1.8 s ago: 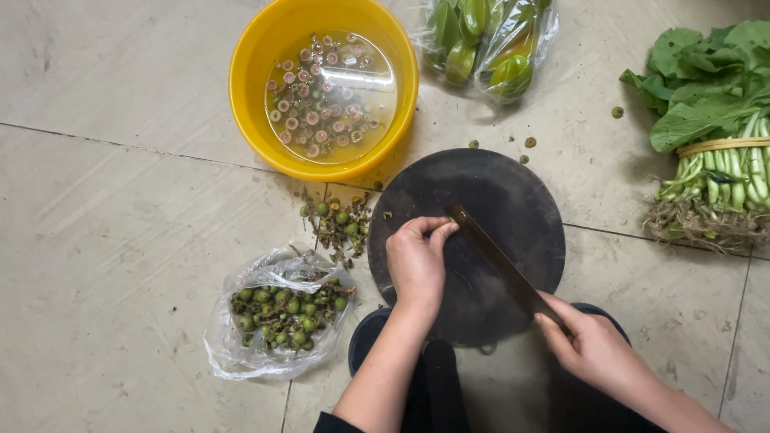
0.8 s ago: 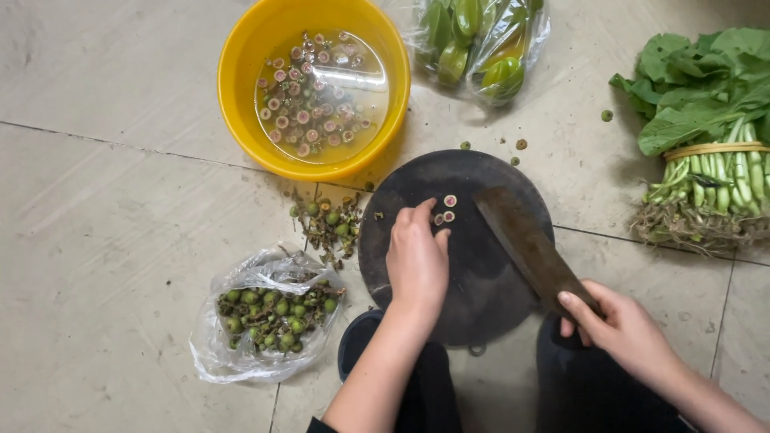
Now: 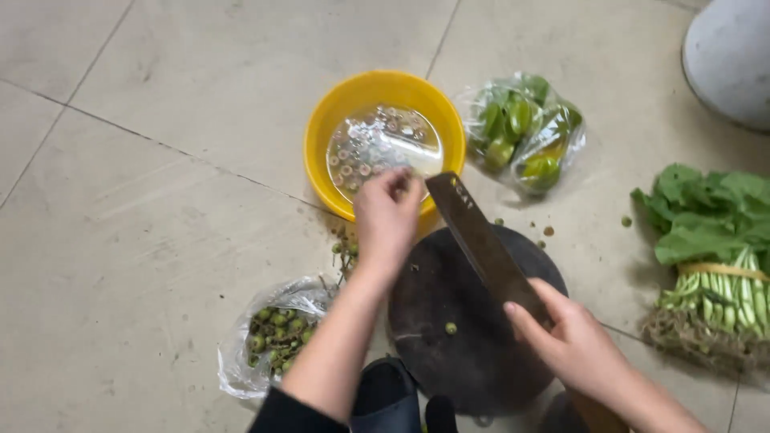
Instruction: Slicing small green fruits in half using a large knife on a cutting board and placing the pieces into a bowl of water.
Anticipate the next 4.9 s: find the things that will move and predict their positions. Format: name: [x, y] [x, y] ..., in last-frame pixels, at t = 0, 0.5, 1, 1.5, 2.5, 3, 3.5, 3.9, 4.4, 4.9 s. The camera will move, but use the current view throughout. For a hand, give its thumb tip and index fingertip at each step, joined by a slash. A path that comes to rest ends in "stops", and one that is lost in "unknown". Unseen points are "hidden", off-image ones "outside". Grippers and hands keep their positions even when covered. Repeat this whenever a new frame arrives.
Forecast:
large knife: [491, 259] [555, 276] [544, 299] [521, 324] [509, 317] [508, 316] [502, 300] [589, 254] [561, 315] [517, 307]
small green fruit: [451, 327] [451, 327] [468, 293] [459, 259] [464, 251] [468, 252] [470, 252] [483, 251] [479, 247] [474, 243]
left hand: [416, 183]/[415, 175] [451, 291]/[464, 284] [456, 313]/[462, 297] [457, 279]/[455, 266] [458, 267]/[455, 260] [461, 268]/[458, 268] [463, 270]/[460, 266] [470, 270]/[465, 260] [470, 266]/[463, 257] [463, 262]/[460, 255]
right hand: [515, 318]/[510, 299] [569, 342]/[564, 330] [567, 368]/[565, 348] [559, 386]/[541, 340] [554, 377]/[537, 335] [550, 376]/[531, 332] [533, 352]/[515, 313] [598, 297]/[581, 298] [590, 372]/[578, 383] [549, 360]/[533, 325]

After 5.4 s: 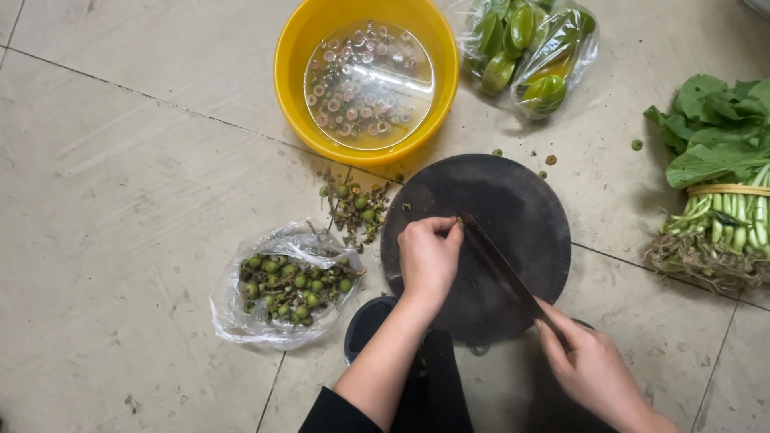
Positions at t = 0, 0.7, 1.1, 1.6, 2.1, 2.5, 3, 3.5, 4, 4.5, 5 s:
large knife: [508, 274] [505, 271] [510, 272] [510, 272] [501, 268] [515, 266] [537, 272] [487, 197] [468, 206] [519, 216] [514, 213]
small green fruit: [458, 220] [459, 221] [459, 219] [458, 218] [460, 216] [457, 221] [465, 219] [422, 135] hidden hidden hidden
left hand: [455, 229]/[452, 225] [456, 229]/[453, 227] [453, 228]/[451, 221] [451, 228]/[451, 224] [450, 228]/[449, 224] [451, 237]/[446, 217] [455, 232]/[458, 217] [403, 157]/[408, 114] [340, 169]/[344, 133] [424, 367]/[426, 359] [333, 304]/[331, 289]
right hand: [545, 336]/[532, 301] [535, 322]/[522, 290] [538, 330]/[529, 297] [541, 331]/[533, 302] [528, 318]/[520, 290] [555, 325]/[546, 281] [569, 327]/[573, 288] [502, 244]/[511, 203] [497, 261]/[506, 218] [536, 281]/[548, 239] [542, 281]/[551, 239]

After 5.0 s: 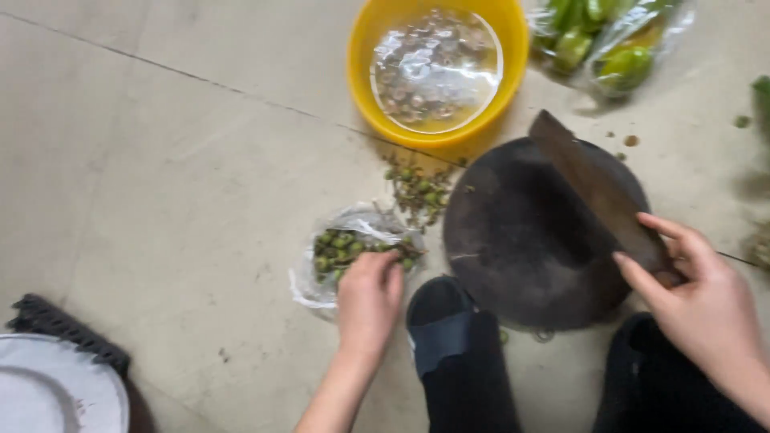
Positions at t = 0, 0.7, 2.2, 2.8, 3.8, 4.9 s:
large knife: [599, 192] [588, 200] [553, 198] [548, 201] [552, 202] [558, 215]
cluster of green fruits: hidden hidden hidden hidden [367, 254] [450, 249]
left hand: [396, 272]/[396, 258] [354, 294]/[346, 273] [375, 225]/[368, 214] [345, 267]/[344, 266] [379, 272]/[373, 270] [439, 261]/[431, 276]
right hand: [627, 269]/[644, 223] [616, 268]/[631, 218] [586, 264]/[596, 216] [584, 267]/[593, 220] [588, 269]/[598, 225] [593, 281]/[601, 237]

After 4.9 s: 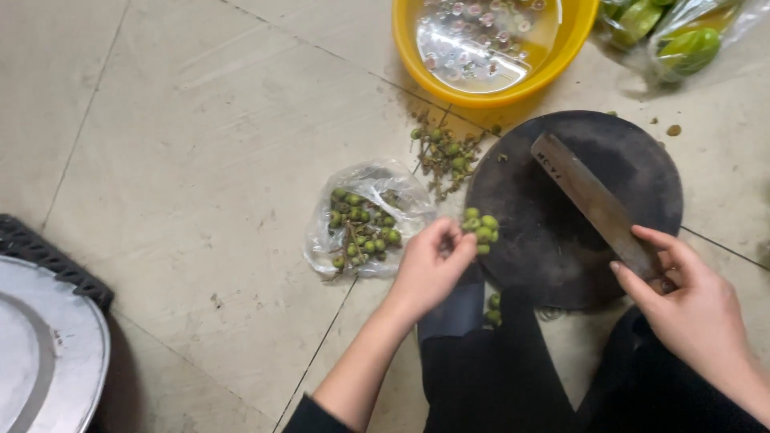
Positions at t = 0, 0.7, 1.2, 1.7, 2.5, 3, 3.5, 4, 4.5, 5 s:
cluster of green fruits: [481, 229] [510, 199] [547, 229] [543, 225] [551, 217] [569, 229] [578, 252] [579, 249] [577, 257] [582, 274]
left hand: [469, 240]/[458, 254] [471, 200]/[485, 190] [513, 217]/[516, 216] [525, 247]/[523, 228] [546, 242]/[554, 238] [560, 251]/[570, 243] [561, 266]/[584, 256] [574, 269]/[575, 234] [572, 279]/[575, 244] [567, 267]/[590, 252]
right hand: [622, 278]/[637, 235] [616, 285]/[634, 238] [625, 273]/[632, 241] [619, 268]/[615, 247] [596, 275]/[593, 265] [590, 272]/[605, 255] [604, 264]/[595, 222] [595, 273]/[602, 234] [598, 271]/[598, 247] [614, 266]/[586, 253]

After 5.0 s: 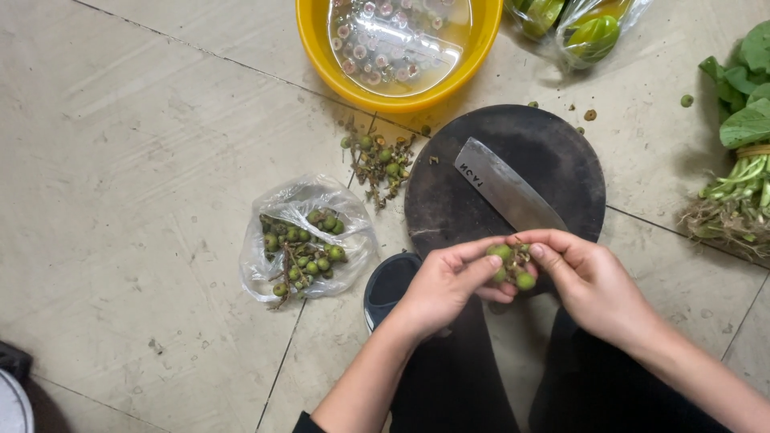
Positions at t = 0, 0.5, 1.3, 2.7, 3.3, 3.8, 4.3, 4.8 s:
large knife: [516, 200] [516, 200] [516, 200] [516, 200] [516, 200] [516, 200] [519, 208] [556, 207]
cluster of green fruits: [510, 266] [484, 243] [490, 262] [481, 233] [473, 241] [363, 179] [348, 167] [348, 167]
small green fruit: hidden hidden hidden hidden [496, 250] [486, 216] [491, 210] [502, 193]
sprig of tiny green buds: hidden [524, 244] hidden hidden hidden [494, 239] stops
left hand: [495, 262]/[515, 243] [472, 242]/[479, 228] [484, 244]/[492, 255] [467, 234]/[469, 233] [468, 233]/[469, 234] [382, 201]/[346, 197] [484, 232]/[476, 205] [492, 204]/[496, 193]
right hand: [536, 254]/[512, 244] [544, 239]/[516, 238] [509, 262]/[499, 256] [485, 263]/[504, 246] [503, 259]/[495, 257] [490, 230]/[487, 208] [551, 278]/[570, 236] [565, 261]/[562, 240]

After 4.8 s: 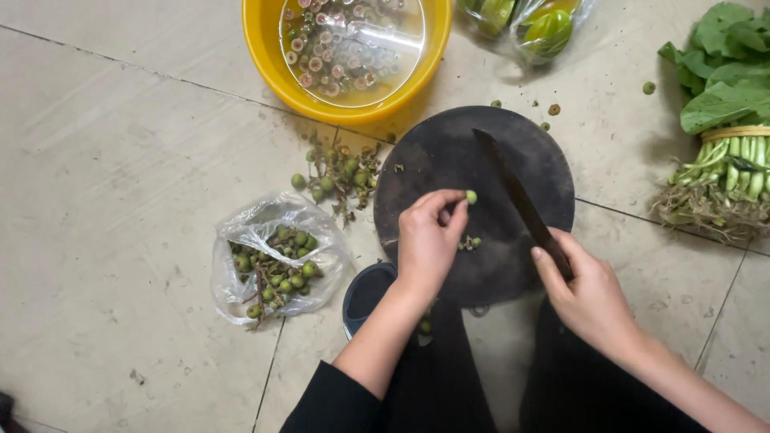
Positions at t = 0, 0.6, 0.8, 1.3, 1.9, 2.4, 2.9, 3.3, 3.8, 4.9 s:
large knife: [525, 207] [507, 237] [503, 235] stops
small green fruit: [470, 197] [459, 194] [459, 194] [458, 195] [458, 195] [457, 195] [456, 197] stops
left hand: [461, 209]/[465, 198] [448, 206]/[447, 202] stops
right hand: [539, 260]/[536, 238] [551, 295]/[537, 251] [551, 294]/[534, 253] [543, 291]/[531, 252] [545, 292]/[530, 250] [542, 291]/[531, 252] [546, 299]/[530, 257] [547, 296]/[530, 256] [541, 288]/[529, 249] [551, 303]/[528, 257]

